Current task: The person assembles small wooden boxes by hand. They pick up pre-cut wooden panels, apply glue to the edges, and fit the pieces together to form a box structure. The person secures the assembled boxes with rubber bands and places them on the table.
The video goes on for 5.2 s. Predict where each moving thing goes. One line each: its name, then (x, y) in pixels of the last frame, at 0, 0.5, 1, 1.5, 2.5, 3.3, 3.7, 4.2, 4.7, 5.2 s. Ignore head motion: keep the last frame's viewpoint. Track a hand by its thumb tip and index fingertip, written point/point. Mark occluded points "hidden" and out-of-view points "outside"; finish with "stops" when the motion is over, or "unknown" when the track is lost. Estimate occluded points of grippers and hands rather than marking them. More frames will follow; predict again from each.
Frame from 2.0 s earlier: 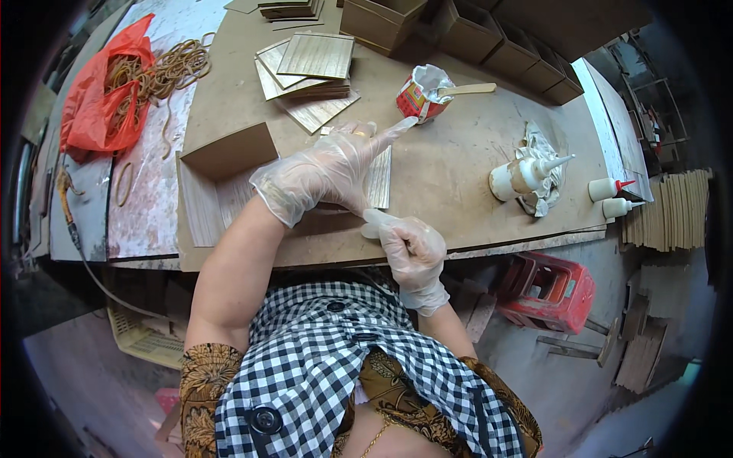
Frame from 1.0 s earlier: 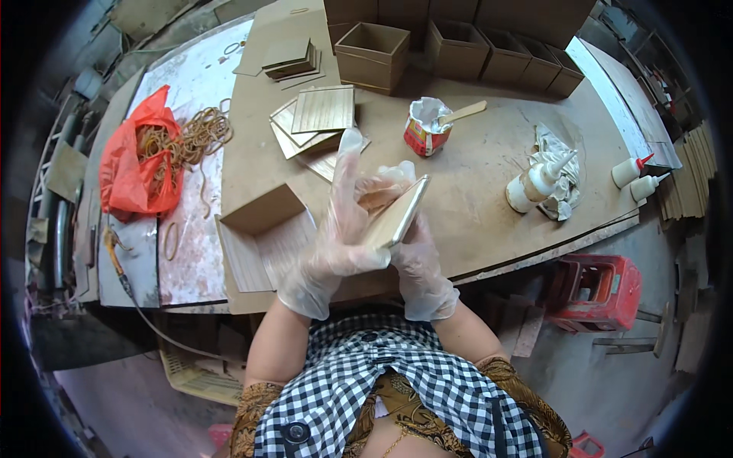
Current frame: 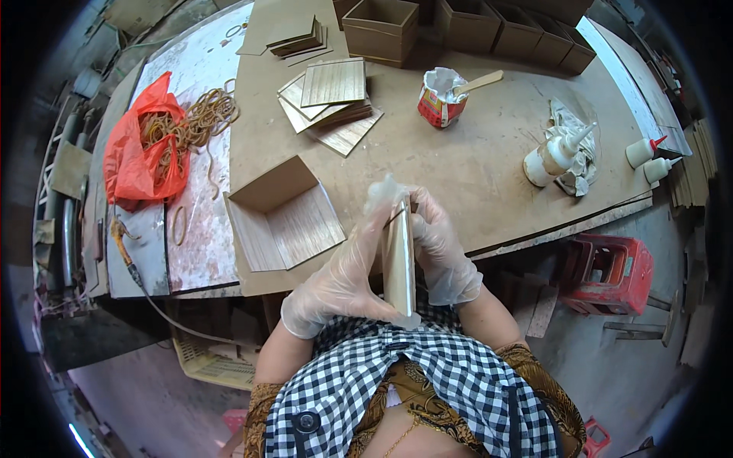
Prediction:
grooved wooden side panel: (402, 254) (386, 243) (387, 240) (390, 242) (412, 240) (378, 201) (365, 209) (393, 191) (404, 185) (489, 177)
grooved wooden side panel: (396, 254) (381, 243) (381, 240) (384, 242) (406, 242) (368, 207) (356, 218) (377, 209) (394, 224) (455, 191)
left hand: (409, 326)/(389, 193) (397, 329)/(360, 184) (405, 317)/(363, 189) (411, 318)/(368, 195) (414, 309)/(381, 184) (370, 217)/(382, 194) (373, 235)/(377, 202) (394, 254)/(384, 211) (408, 263)/(395, 205) (419, 258)/(443, 193)
right hand: (404, 226)/(385, 190) (397, 326)/(398, 179) (407, 307)/(406, 174) (407, 307)/(411, 184) (414, 298)/(442, 199) (380, 268)/(398, 188) (386, 258)/(387, 203) (434, 226)/(408, 203) (404, 267)/(429, 173) (476, 204)/(478, 180)

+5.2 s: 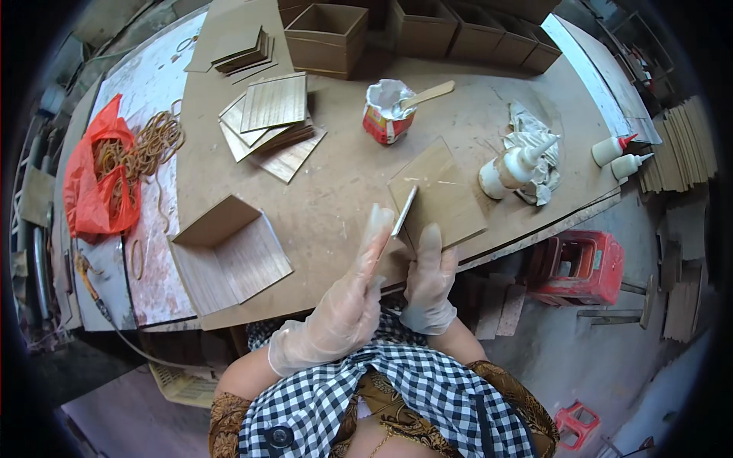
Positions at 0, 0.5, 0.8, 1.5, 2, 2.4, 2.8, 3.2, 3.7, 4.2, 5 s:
partly assembled wooden box: (229, 254) (229, 254) (229, 254) (229, 254) (229, 254) (229, 254) (229, 254) (229, 254) (226, 258) (219, 257) (251, 257)
grooved wooden side panel: (439, 197) (466, 211) (448, 215) (311, 260) (309, 272) (311, 265) (318, 262) (343, 213) (331, 212) (334, 210) (329, 225)
grooved wooden side panel: (399, 220) (363, 208) (351, 212) stops
left hand: (367, 287)/(384, 225) (364, 256)/(381, 207) (395, 278)/(391, 215) (252, 258)/(257, 238) (259, 263)/(268, 249) (253, 258)/(261, 243) (237, 280)/(236, 247) (117, 371)/(110, 307) (179, 253)/(201, 220) (175, 261)/(199, 219) (193, 257)/(207, 223)
right hand: (423, 230)/(428, 198) (488, 241)/(470, 206) (473, 245)/(439, 211) (371, 294)/(408, 191) (309, 266)/(332, 192) (318, 262)/(344, 184) (327, 284)/(322, 234) (334, 241)/(345, 207) (311, 250)/(318, 223) (312, 243)/(318, 212) (303, 262)/(300, 230)

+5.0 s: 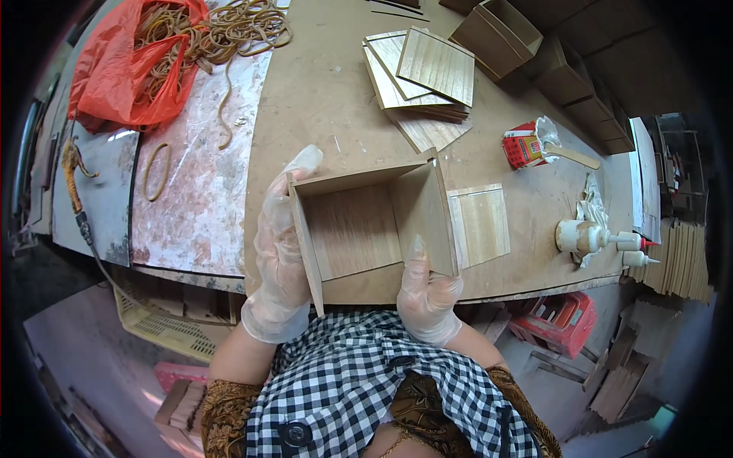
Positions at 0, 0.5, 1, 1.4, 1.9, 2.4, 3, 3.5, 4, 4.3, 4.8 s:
grooved wooden side panel: (426, 214) (422, 218) (418, 226) (419, 222) (418, 202) (416, 209) (423, 213) (416, 218) stops
square wooden base panel: (436, 66) (436, 66) (436, 66) (436, 66) (436, 66) (436, 66) (436, 66) (436, 66) (430, 62) (440, 48) (440, 82)
left hand: (288, 207)/(308, 162) (293, 219)/(310, 172) (299, 217)/(310, 171) (298, 219)/(309, 169) (260, 191)/(277, 145) (269, 122)/(323, 108) (289, 134)/(336, 119) (225, 116)/(265, 93) (227, 164)/(254, 140) (236, 164)/(263, 141) (319, 104)/(320, 52)
right hand: (414, 252)/(435, 221) (409, 252)/(441, 212) (410, 251)/(434, 210) (411, 250)/(436, 206) (405, 274)/(445, 203) (456, 115)/(375, 105) (433, 122)/(357, 134) (435, 96)/(467, 56) (448, 112)/(446, 68) (472, 82)/(471, 65) (506, 169)/(469, 115)

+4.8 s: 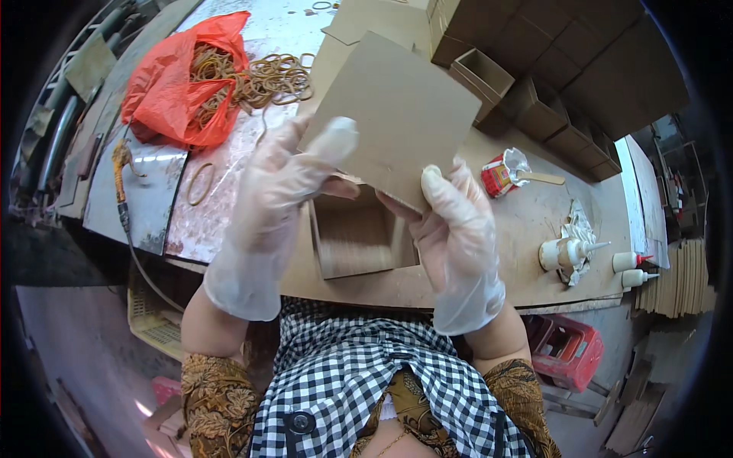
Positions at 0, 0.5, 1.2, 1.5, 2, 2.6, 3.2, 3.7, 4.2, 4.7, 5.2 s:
partly assembled wooden box: (361, 238) (361, 238) (361, 238) (342, 234) (341, 237) (340, 242) (338, 243) (336, 244) (333, 248) (322, 248) (318, 248)
square wooden base panel: (389, 120) (361, 196) (383, 222) (365, 221) (360, 225) (359, 226) (360, 227) (360, 228) (359, 231) stops
left hand: (326, 131)/(330, 107) (344, 178)/(349, 149) (269, 260)/(252, 155) (332, 310)/(301, 181) (335, 302)/(299, 178) (337, 299)/(301, 178) (341, 302)/(302, 178) (338, 293)/(309, 183) (343, 297)/(319, 185) (340, 305)/(322, 169) (343, 302)/(328, 175)
right hand: (437, 167)/(417, 140) (395, 289)/(451, 137) (408, 277)/(365, 157) (398, 278)/(346, 164) (389, 278)/(343, 179) (389, 280)/(346, 186) (390, 276)/(345, 189) (390, 278)/(342, 194) (389, 277)/(338, 197) (381, 274)/(337, 196) (381, 283)/(337, 197)

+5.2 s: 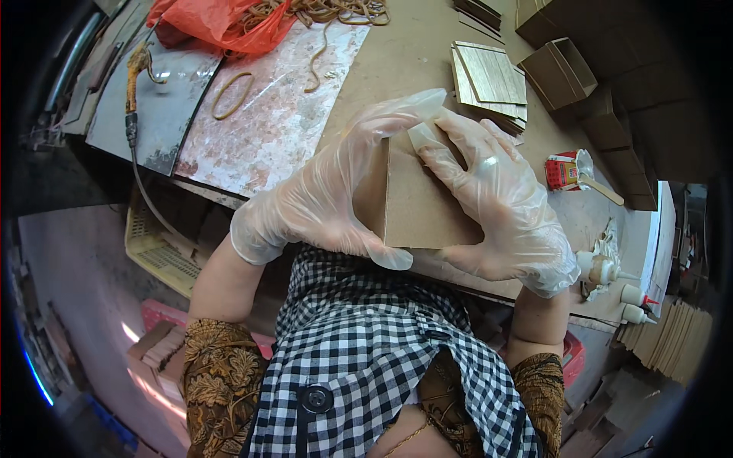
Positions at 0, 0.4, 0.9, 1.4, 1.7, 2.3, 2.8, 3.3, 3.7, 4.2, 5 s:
partly assembled wooden box: (378, 197) (440, 193) (434, 196) (425, 192) (427, 192) (428, 195) (434, 196) (424, 192) (420, 197) (431, 190) (431, 190)
square wooden base panel: (428, 192) (444, 184) (430, 193) (419, 186) (425, 186) (430, 189) (438, 191) (436, 185) (430, 192) (441, 184) (441, 184)
left hand: (392, 268)/(421, 114) (366, 289)/(381, 93) (433, 265)/(480, 143) (424, 250)/(441, 117) (427, 252)/(454, 120) (417, 248)/(476, 143) (418, 250)/(480, 141) (383, 115)/(374, 87) (385, 125)/(394, 100) (320, 103)/(339, 60) (313, 100)/(349, 66)
right hand: (441, 254)/(421, 143) (497, 278)/(546, 151) (425, 239)/(483, 175) (445, 224)/(472, 177) (444, 223)/(469, 177) (439, 220)/(467, 174) (438, 249)/(478, 172) (484, 135)/(484, 101) (459, 144)/(474, 106) (539, 125)/(493, 91) (517, 134)/(483, 94)

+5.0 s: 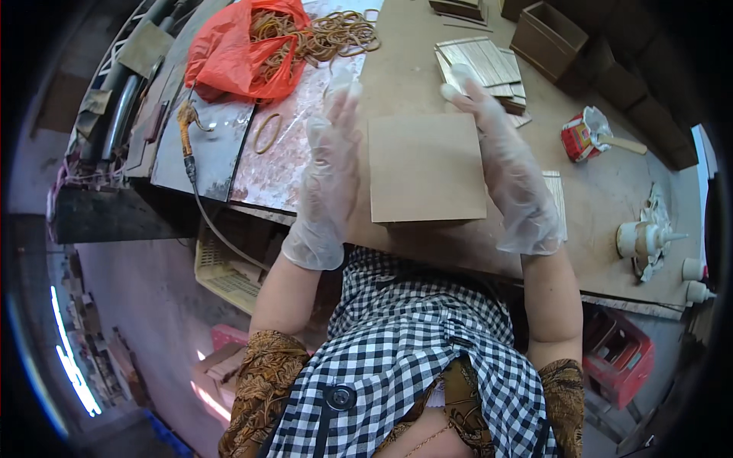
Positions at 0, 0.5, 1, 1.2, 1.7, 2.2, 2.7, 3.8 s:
small bunch of rubber bands: hidden hidden (342, 29) (345, 29) (343, 36) (335, 62) (334, 75) (355, 28)
left hand: (310, 125)/(343, 93) (283, 102)/(277, 96) (340, 68)/(340, 54) (367, 53)/(370, 42) (335, 22)/(337, 21) (331, 47)/(340, 40) (338, 61)/(327, 42) (320, 99)/(344, 70)
right hand: (487, 107)/(461, 84) (539, 130)/(525, 110) (546, 150)/(535, 130) (540, 163)/(533, 139) (552, 142)/(541, 124) (340, 75)/outside (317, 42)/(334, 49) (370, 12)/(357, 19)

